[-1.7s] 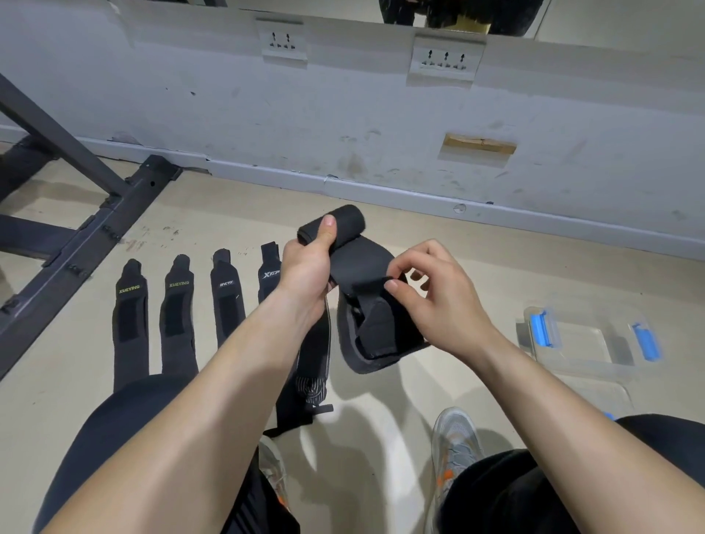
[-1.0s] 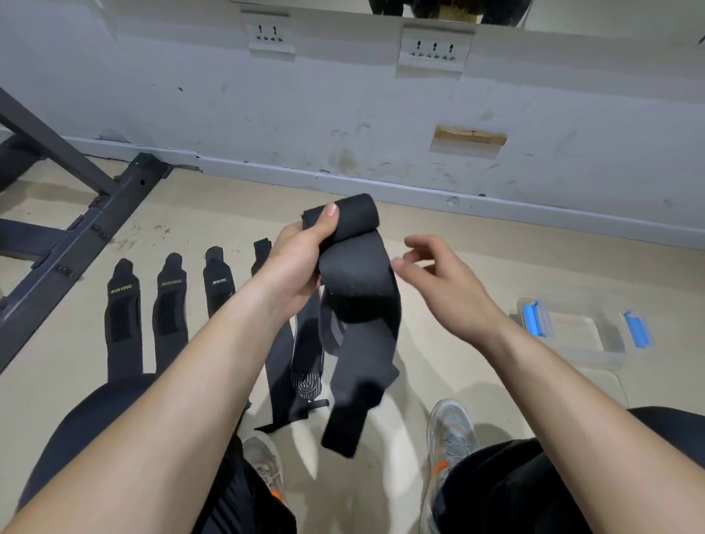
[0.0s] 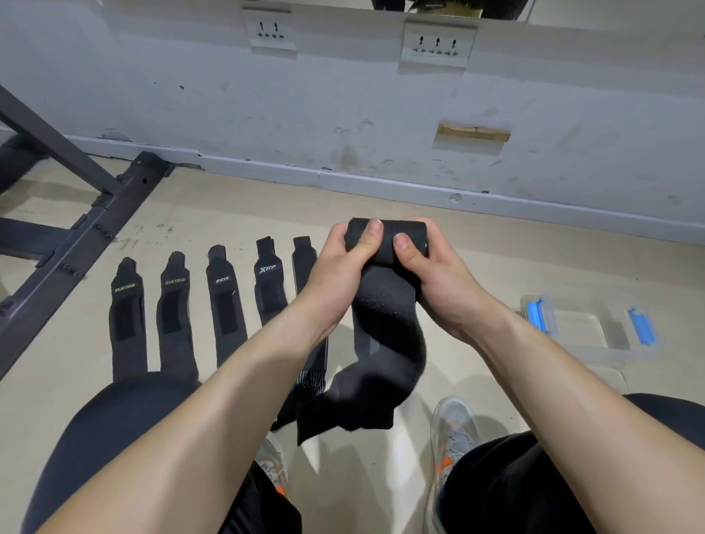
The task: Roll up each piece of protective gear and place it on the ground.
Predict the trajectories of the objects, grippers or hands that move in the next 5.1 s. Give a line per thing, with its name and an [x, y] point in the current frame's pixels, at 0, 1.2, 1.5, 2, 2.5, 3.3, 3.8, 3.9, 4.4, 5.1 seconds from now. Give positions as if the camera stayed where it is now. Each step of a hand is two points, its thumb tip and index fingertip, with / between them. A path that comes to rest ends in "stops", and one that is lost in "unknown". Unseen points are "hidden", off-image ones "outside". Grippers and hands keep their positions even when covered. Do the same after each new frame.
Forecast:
wide black BOKEERSI wrap: [387, 297] [427, 273] [418, 275] [446, 253] [410, 277] [406, 297] [391, 285] [388, 296] [395, 292] [378, 299]
left hand: [385, 220]/[380, 232] [371, 303]/[387, 319] [372, 294]/[385, 303] [369, 307]/[372, 323] [390, 287]/[382, 287] [406, 330]/[404, 304] [376, 223]/[379, 243] [378, 232]/[375, 243] [392, 268]/[378, 229] [371, 229]/[371, 245]
right hand: [394, 238]/[391, 233] [479, 200]/[450, 205] [475, 203]/[447, 204] [479, 195]/[469, 202] [429, 212]/[421, 217] [421, 211]/[427, 203] [393, 245]/[398, 225] [390, 253]/[397, 226] [398, 220]/[388, 239] [378, 239]/[377, 238]

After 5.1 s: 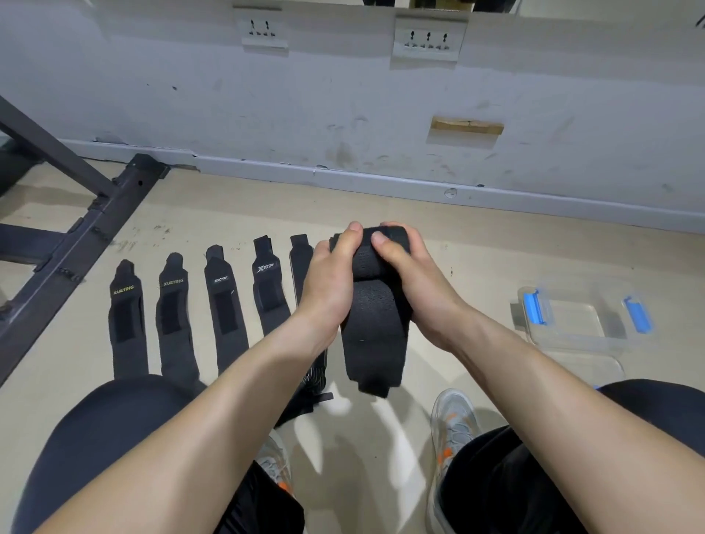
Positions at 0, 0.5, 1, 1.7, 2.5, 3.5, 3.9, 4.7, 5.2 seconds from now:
wide black BOKEERSI wrap: [373, 292] [382, 293] [375, 297] [381, 292] [336, 255] [360, 265] [392, 293] [320, 254] [358, 272]
left hand: [364, 222]/[365, 239] [390, 235]/[361, 232] [375, 225]/[387, 255] [386, 264]/[359, 239] [294, 211]/[304, 225] [348, 255]/[341, 229] [383, 286]/[377, 241] [298, 217]/[303, 228] [363, 269]/[334, 257]
right hand: [371, 232]/[370, 232] [395, 216]/[356, 247] [373, 243]/[372, 247] [378, 231]/[368, 242] [366, 283]/[378, 280] [386, 266]/[392, 248] [389, 243]/[376, 248] [371, 299]/[381, 292] [398, 258]/[386, 260]

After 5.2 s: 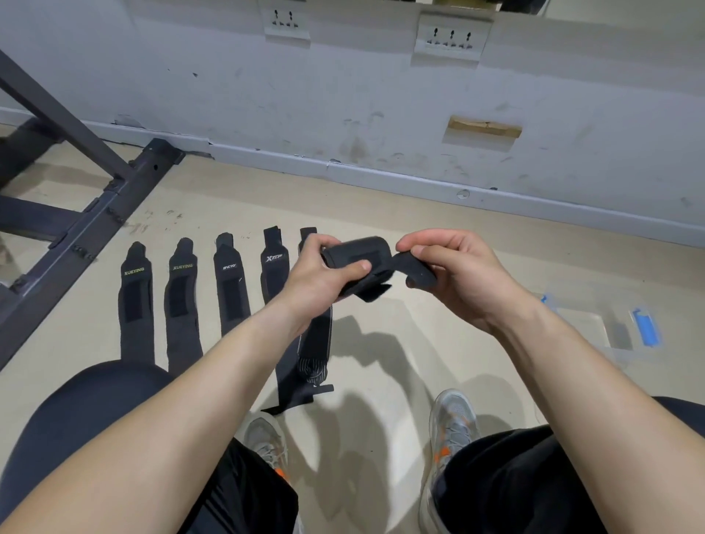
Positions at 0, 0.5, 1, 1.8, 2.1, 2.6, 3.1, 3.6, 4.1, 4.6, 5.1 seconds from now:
wide black BOKEERSI wrap: [369, 264] [379, 287] [369, 282] [397, 280] [394, 277] [406, 292] [404, 296] [360, 262] [363, 276] [381, 283] [383, 278]
left hand: [374, 262]/[345, 248] [373, 282]/[384, 258] [363, 268]/[379, 248] [401, 277]/[396, 259] [410, 289]/[384, 242] [412, 311]/[408, 255] [418, 320]/[413, 264] [354, 233]/[363, 248] [365, 244]/[374, 265] [367, 250]/[386, 284] [376, 237]/[374, 256]
right hand: [410, 253]/[399, 253] [408, 250]/[399, 247] [401, 271]/[387, 248] [394, 244]/[413, 261] [397, 250]/[410, 261] [399, 265]/[396, 262] [399, 262]/[389, 264] [398, 265]/[387, 248] [371, 282]/[376, 274] [379, 254]/[380, 249] [391, 237]/[390, 246]

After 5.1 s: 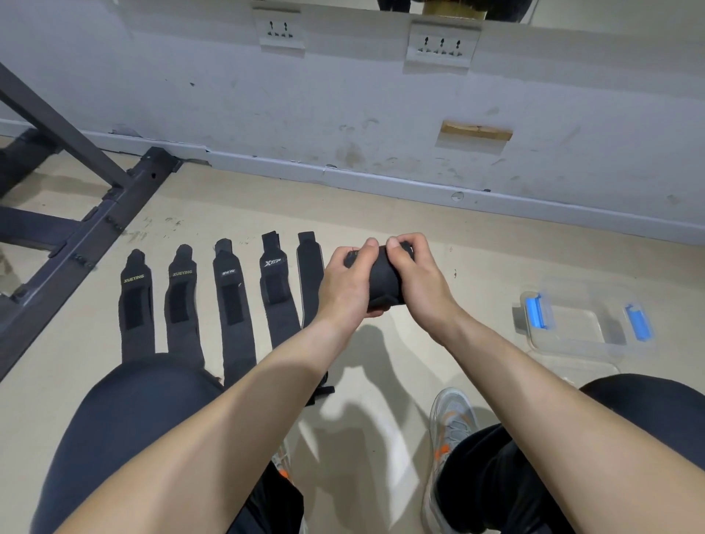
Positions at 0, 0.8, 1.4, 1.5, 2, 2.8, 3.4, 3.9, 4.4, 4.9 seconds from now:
wide black BOKEERSI wrap: [381, 277] [408, 283] [401, 314] [396, 318] [379, 320] [386, 334] stops
black wrap with gray-striped end: [311, 281] [311, 281] [311, 281] [311, 281] [311, 281] [302, 277] [293, 279] [325, 260] [380, 285] [395, 269]
left hand: [374, 238]/[372, 257] [399, 243]/[393, 258] [355, 312]/[350, 329] [336, 338]/[334, 346] [315, 346]/[299, 336] [321, 343]/[320, 351] [296, 293]/[304, 274] [328, 207]/[326, 213] [371, 237]/[374, 252] [393, 250]/[394, 237]
right hand: [388, 238]/[387, 247] [410, 243]/[405, 259] [399, 295]/[415, 289] [391, 303]/[407, 294] [378, 326]/[387, 316] [336, 351]/[337, 355] [334, 287]/[336, 289] [357, 188]/[347, 216] [394, 226]/[401, 203] [408, 220]/[400, 217]

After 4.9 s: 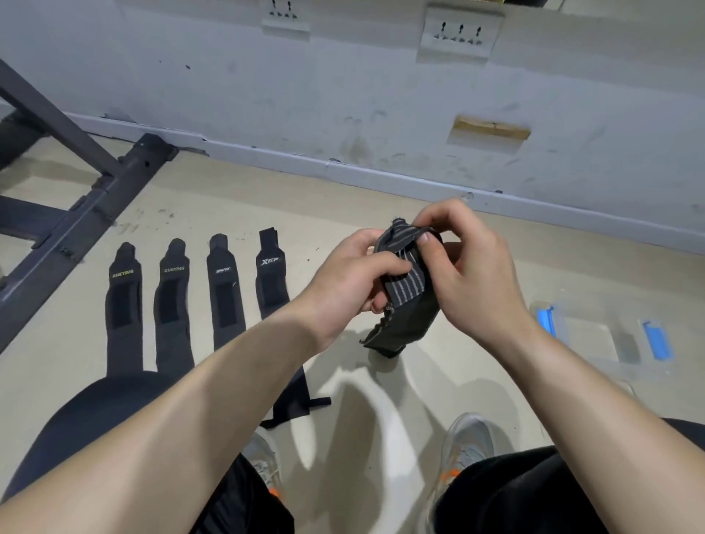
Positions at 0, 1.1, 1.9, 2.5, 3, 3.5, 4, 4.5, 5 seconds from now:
black wrap with gray-striped end: [405, 288] [400, 291] [404, 292] [372, 287] [396, 270] [385, 281] [394, 303] [389, 287] [394, 301]
left hand: [404, 269]/[405, 250] [390, 232]/[399, 220] [400, 232]/[384, 227] [369, 203]/[352, 205] [385, 238]/[378, 222] [372, 199]/[374, 200] [389, 235]/[381, 217] [378, 227]/[392, 232] [390, 248]/[381, 224]
right hand: [423, 234]/[414, 231] [423, 238]/[421, 234] [420, 236]/[427, 236] [388, 276]/[385, 256] [408, 239]/[409, 223] [399, 260]/[394, 247] [408, 226]/[405, 225] [413, 243]/[411, 238] [397, 248]/[404, 229]

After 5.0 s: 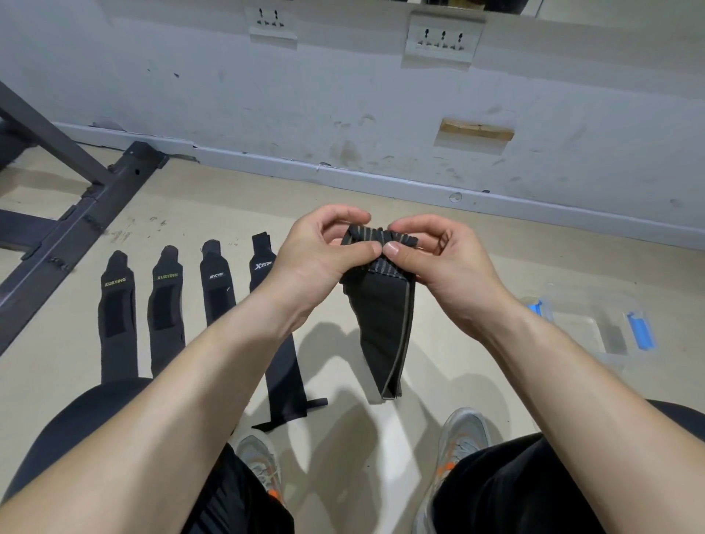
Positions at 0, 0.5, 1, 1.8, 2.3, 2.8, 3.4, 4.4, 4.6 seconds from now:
black wrap with gray-striped end: [382, 297] [373, 285] [387, 295] [382, 280] [411, 283] [427, 298] [408, 285] [407, 303] [409, 297]
left hand: [379, 248]/[370, 225] [390, 250]/[385, 236] [392, 253]/[379, 227] [379, 219]/[383, 208] [404, 225]/[403, 223] [419, 241]/[417, 218] [420, 223]/[417, 220] [405, 232]/[408, 231] [405, 241]/[404, 222]
right hand: [386, 248]/[392, 229] [390, 255]/[402, 237] [389, 241]/[393, 234] [400, 229]/[393, 222] [416, 225]/[417, 218] [437, 212]/[428, 227] [423, 236]/[428, 215] [417, 239]/[424, 224] [422, 219]/[417, 223]

